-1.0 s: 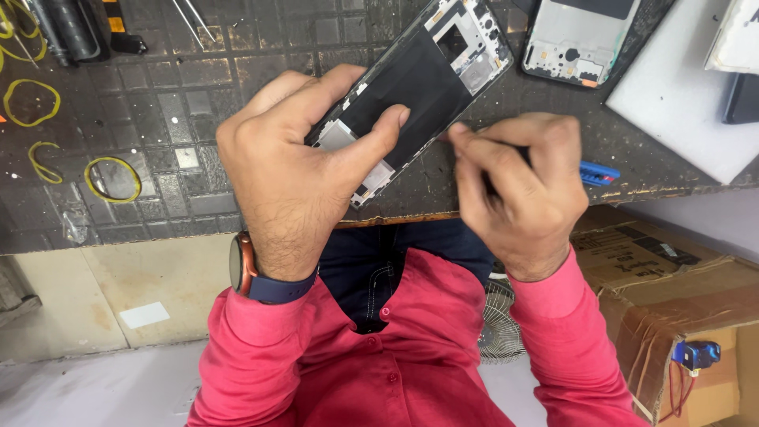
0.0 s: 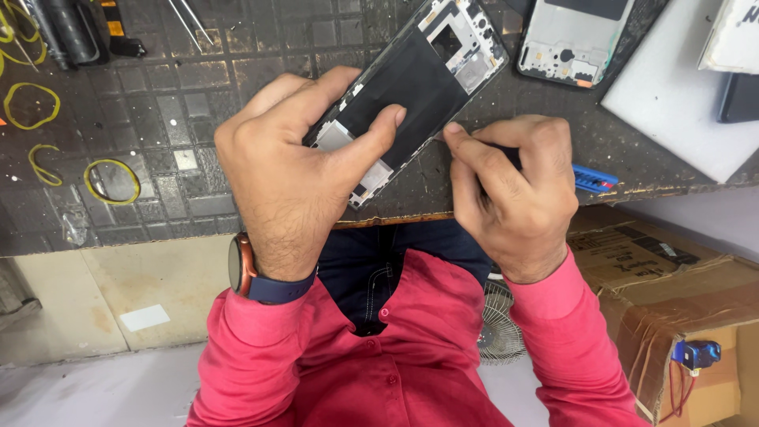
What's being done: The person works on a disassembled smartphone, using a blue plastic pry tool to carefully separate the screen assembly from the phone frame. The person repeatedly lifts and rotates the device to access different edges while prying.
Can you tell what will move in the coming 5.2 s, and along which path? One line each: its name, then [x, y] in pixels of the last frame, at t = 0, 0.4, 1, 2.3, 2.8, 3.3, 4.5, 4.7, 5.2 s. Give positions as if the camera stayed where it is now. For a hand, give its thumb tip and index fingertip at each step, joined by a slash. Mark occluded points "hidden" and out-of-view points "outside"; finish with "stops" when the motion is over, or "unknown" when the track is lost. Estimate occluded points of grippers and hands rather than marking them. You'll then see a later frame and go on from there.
blue plastic pry tool: [585, 178] [581, 174] [573, 205] [554, 226] [552, 227] [558, 214] [555, 205] [550, 211] [549, 222]
right hand: [460, 142]/[453, 131] [457, 146]/[449, 142] [454, 143]/[451, 138] [450, 148]/[447, 146] [452, 150]/[451, 146] [446, 153]/[439, 143] [441, 157]/[436, 153] [442, 151]/[442, 155] [447, 154]/[442, 147]

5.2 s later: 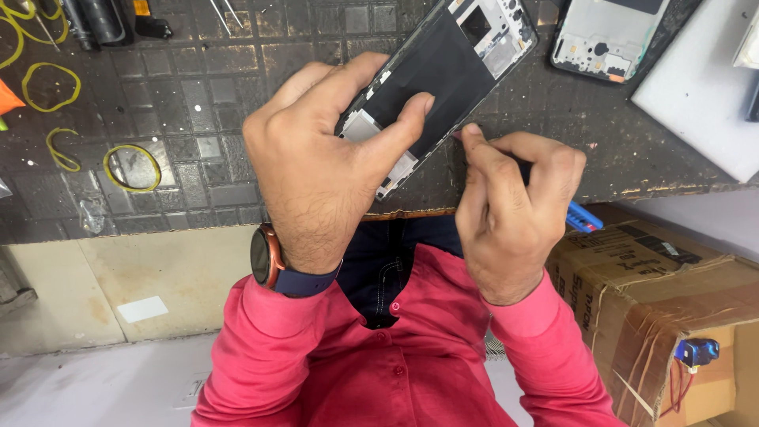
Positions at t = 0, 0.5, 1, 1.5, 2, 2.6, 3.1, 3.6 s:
black and silver phone frame: [435, 84] [428, 81] [375, 53] [380, 47] [379, 50] [377, 45] stops
blue plastic pry tool: [576, 215] [581, 198] [579, 144] [566, 143] [566, 151] [571, 154] [559, 146] [556, 141]
left hand: [417, 95]/[374, 61] [407, 87]/[373, 63] [366, 61]/[320, 41] [369, 64]/[324, 39] [375, 52]/[326, 23] [373, 51]/[321, 26] [375, 55]/[319, 23] [373, 53]/[321, 20]
right hand: [470, 145]/[468, 137] [465, 148]/[461, 141] [448, 129]/[445, 126] [436, 124]/[430, 121] [433, 132]/[425, 126] [435, 127]/[431, 123] [431, 136]/[421, 127] [429, 152]/[414, 139]

